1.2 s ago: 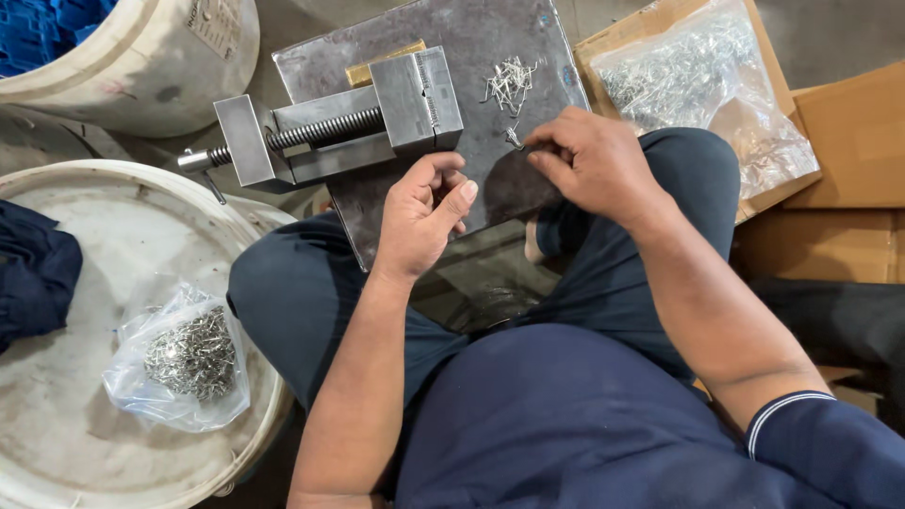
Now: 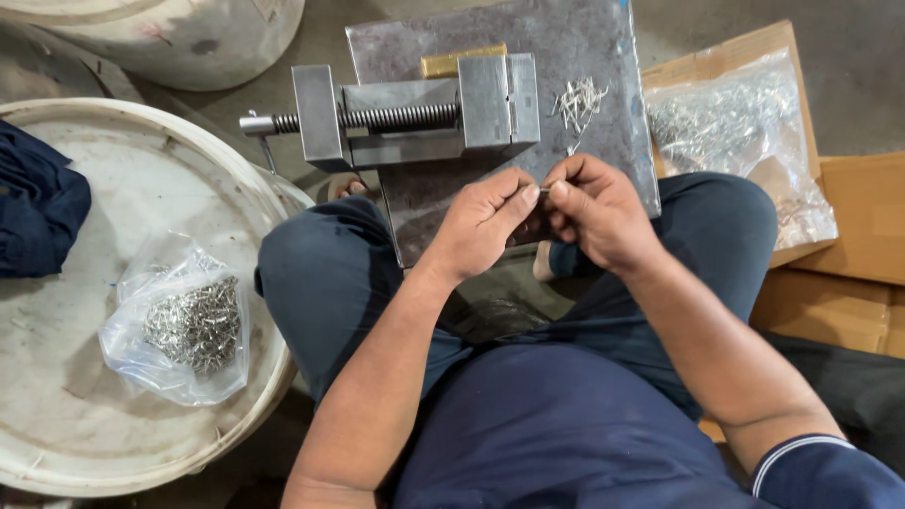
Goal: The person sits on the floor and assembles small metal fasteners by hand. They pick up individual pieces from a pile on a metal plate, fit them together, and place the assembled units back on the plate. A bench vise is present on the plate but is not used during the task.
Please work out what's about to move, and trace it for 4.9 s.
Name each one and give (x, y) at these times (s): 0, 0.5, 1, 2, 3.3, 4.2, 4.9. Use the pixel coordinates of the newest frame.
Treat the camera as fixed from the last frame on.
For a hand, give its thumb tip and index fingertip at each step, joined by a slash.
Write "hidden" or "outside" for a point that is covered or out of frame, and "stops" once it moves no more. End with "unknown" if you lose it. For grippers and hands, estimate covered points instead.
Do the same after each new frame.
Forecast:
small metal pin: (544, 189) (541, 153) (520, 136) hidden hidden hidden hidden
small metal pin: hidden hidden hidden hidden (583, 177) (548, 189) (523, 131)
left hand: (532, 191)/(537, 205) (530, 180)/(541, 178) (535, 182)/(542, 157) (529, 193)/(527, 175) (537, 199)/(532, 182) (542, 192)/(542, 208) (542, 185)/(543, 156)
right hand: (559, 187)/(554, 185) (556, 155)/(563, 146) (530, 138)/(534, 129) (588, 172)/(593, 163) (588, 184)/(590, 171) (558, 195)/(556, 187) (535, 131)/(538, 123)

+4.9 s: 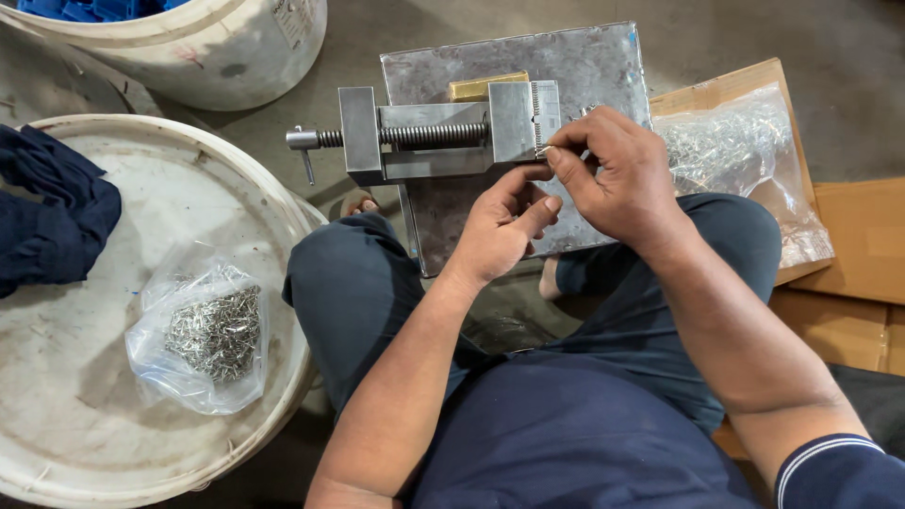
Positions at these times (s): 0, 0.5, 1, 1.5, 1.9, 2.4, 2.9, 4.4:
small metal pin: hidden hidden hidden hidden (566, 203) (565, 198) (552, 154) (543, 156)
left hand: (557, 202)/(557, 175) (559, 204)/(556, 176) (548, 206)/(547, 191) (547, 206)/(549, 194) (560, 208)/(560, 211) (557, 201)/(561, 211) (561, 204)/(555, 181) (564, 213)/(556, 181)
right hand: (553, 151)/(556, 143) (578, 156)/(578, 137) (594, 204)/(594, 194) (583, 207)/(584, 200) (581, 200)/(577, 200) (569, 205)/(569, 199) (561, 158)/(569, 153) (546, 163)/(557, 140)

